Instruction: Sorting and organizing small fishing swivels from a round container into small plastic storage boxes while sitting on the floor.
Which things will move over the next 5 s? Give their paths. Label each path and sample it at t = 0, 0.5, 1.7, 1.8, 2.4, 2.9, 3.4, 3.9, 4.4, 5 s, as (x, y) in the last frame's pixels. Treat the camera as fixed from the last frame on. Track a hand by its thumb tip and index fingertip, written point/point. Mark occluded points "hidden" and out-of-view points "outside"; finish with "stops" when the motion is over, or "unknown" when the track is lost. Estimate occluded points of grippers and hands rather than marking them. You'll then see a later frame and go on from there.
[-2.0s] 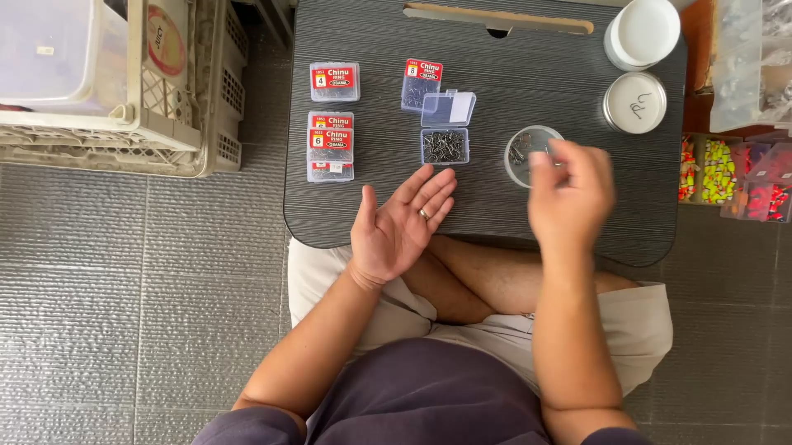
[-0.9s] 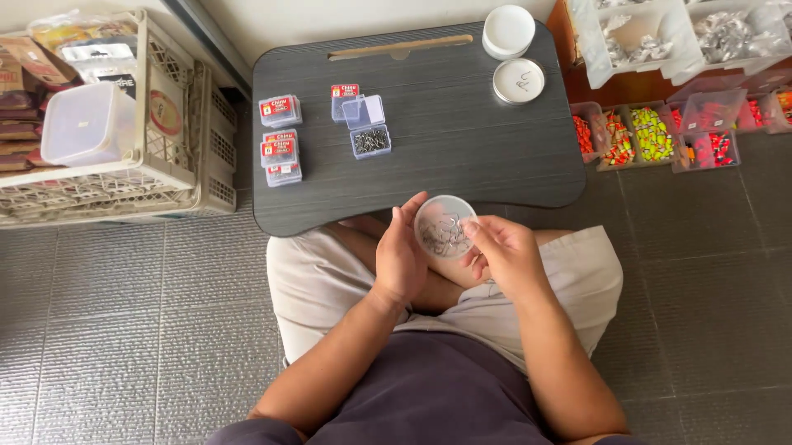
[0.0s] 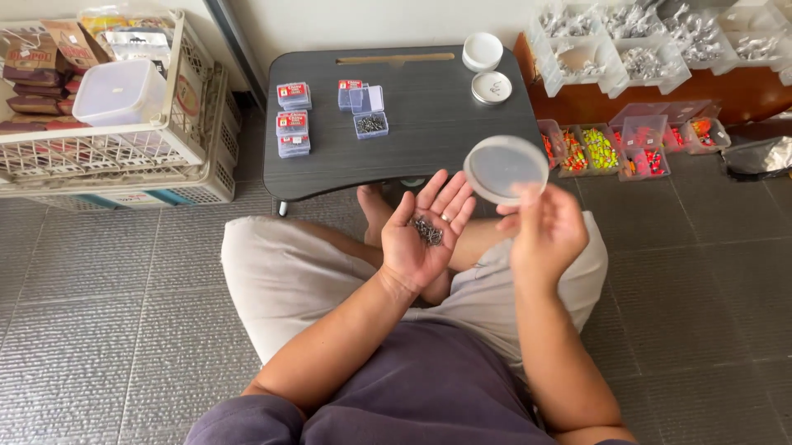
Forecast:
round translucent plastic container: (506, 169) (469, 149) stops
bunch of small dark metal fishing hooks: (427, 231) (381, 212) (360, 167) (361, 167) (347, 180) stops
left hand: (409, 191)/(444, 172) (366, 181)/(392, 165) (340, 142)/(374, 123) (340, 141)/(374, 123) (324, 151)/(361, 135) (323, 147)/(364, 135) (330, 150)/(368, 140) (328, 146)/(368, 136) stops
right hand: (535, 190)/(537, 183) (485, 145)/(488, 149) (378, 140)/(377, 139) (383, 145)/(384, 143) (392, 116)/(393, 112) (368, 147)/(364, 142) (361, 151)/(363, 150) (384, 135)/(379, 133) (392, 116)/(392, 117) (363, 163)/(357, 164)

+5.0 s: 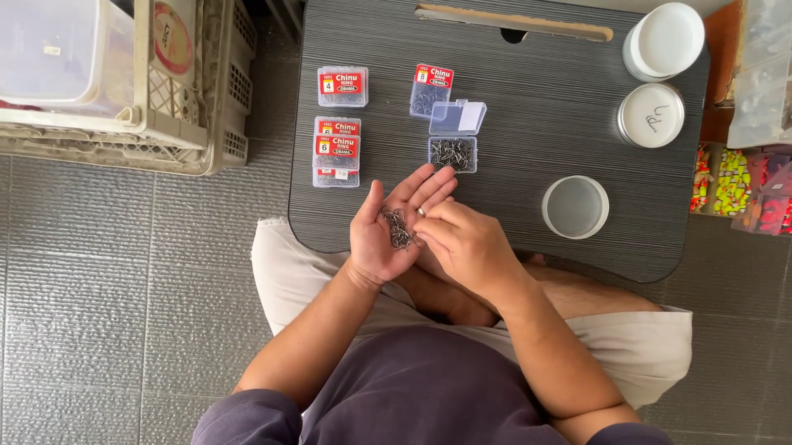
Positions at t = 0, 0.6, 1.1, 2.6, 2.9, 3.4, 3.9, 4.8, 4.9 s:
bunch of small dark metal fishing hooks: (396, 229) (394, 228) (394, 227) (403, 231) (401, 235) (403, 235) (397, 239) (308, 289) (280, 322)
left hand: (372, 183)/(432, 167) (368, 184)/(429, 163) (370, 184)/(428, 162) (387, 189)/(440, 173) (382, 191)/(438, 172) (375, 192)/(436, 172) (366, 197)/(426, 171) (255, 252)/(318, 202) (224, 286)/(284, 230)
right hand: (424, 228)/(416, 224) (458, 194)/(453, 194) (486, 171)/(481, 170) (414, 254)/(414, 258) (383, 240)/(387, 239) (384, 247)/(389, 248) (450, 291)/(454, 294) (465, 186)/(469, 178) (385, 284)/(385, 286)

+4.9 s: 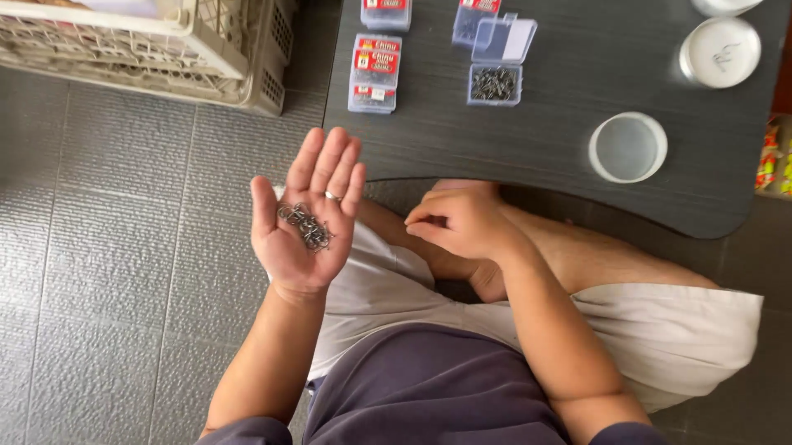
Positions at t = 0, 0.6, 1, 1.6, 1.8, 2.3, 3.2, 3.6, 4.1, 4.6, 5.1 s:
bunch of small dark metal fishing hooks: (306, 227) (279, 244) (315, 227) (287, 245) (283, 258) (297, 263) (429, 154) stops
left hand: (254, 179)/(318, 133) (224, 197)/(293, 154) (267, 177)/(338, 142) (230, 199)/(301, 158) (226, 215)/(294, 173) (243, 220)/(313, 181) (402, 103)/(464, 82) stops
right hand: (414, 214)/(414, 217) (369, 177)/(373, 176) (375, 172)/(378, 172) (413, 204)/(417, 205) (414, 210)/(418, 211) (385, 190)/(393, 193) (553, 93)/(549, 96) (540, 59)/(537, 64) (456, 145)/(446, 135) (460, 152)/(459, 154) (454, 158)/(451, 161)

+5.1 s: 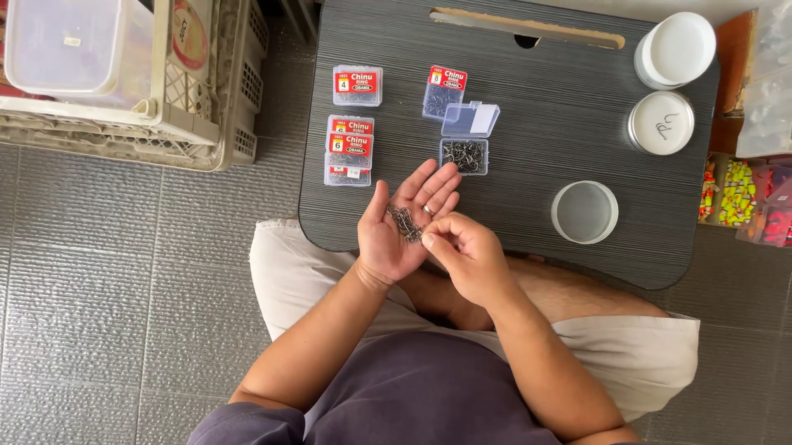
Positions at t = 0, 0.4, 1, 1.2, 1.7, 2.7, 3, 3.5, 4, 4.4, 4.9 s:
right hand: (426, 236)/(424, 237) (474, 201)/(471, 199) (437, 231)/(430, 218) (427, 232)/(417, 227) (420, 235)/(415, 231) (461, 203)/(459, 193) (498, 172)/(505, 156) (435, 217)/(423, 206) (443, 216)/(439, 215) (457, 208)/(444, 212) (491, 179)/(503, 171)

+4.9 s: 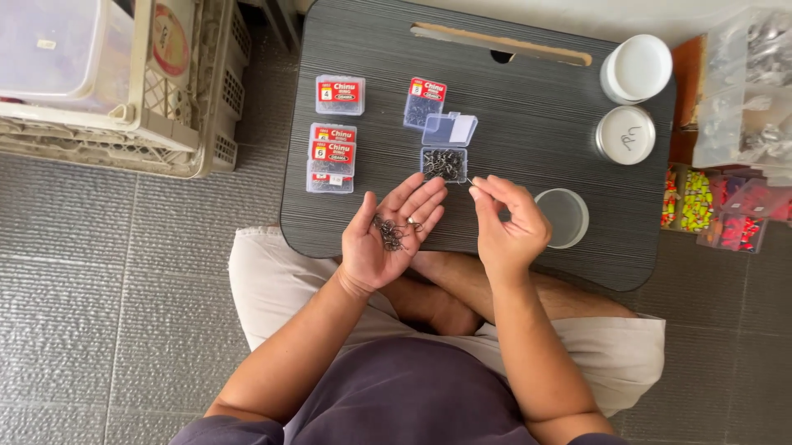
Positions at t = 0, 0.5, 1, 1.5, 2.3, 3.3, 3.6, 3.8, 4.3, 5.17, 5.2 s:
right hand: (470, 186)/(482, 178) (455, 188)/(455, 178) (420, 228)/(418, 228) (481, 182)/(478, 177) (411, 229)/(408, 227) (481, 170)/(479, 167) (457, 177)/(461, 163) (415, 218)/(411, 213) (410, 227)/(407, 220) (464, 174)/(468, 160) (463, 177)/(468, 161)

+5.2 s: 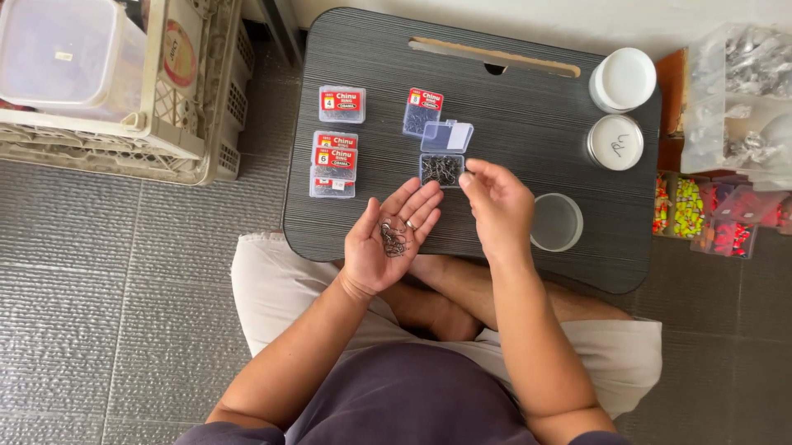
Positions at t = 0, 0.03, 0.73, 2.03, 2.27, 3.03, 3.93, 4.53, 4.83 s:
right hand: (463, 179)/(466, 166) (461, 182)/(466, 168) (412, 228)/(407, 218) (432, 209)/(429, 204) (400, 228)/(397, 217) (464, 200)/(457, 195) (421, 234)/(414, 224) (410, 229)/(411, 227) (424, 221)/(421, 220)

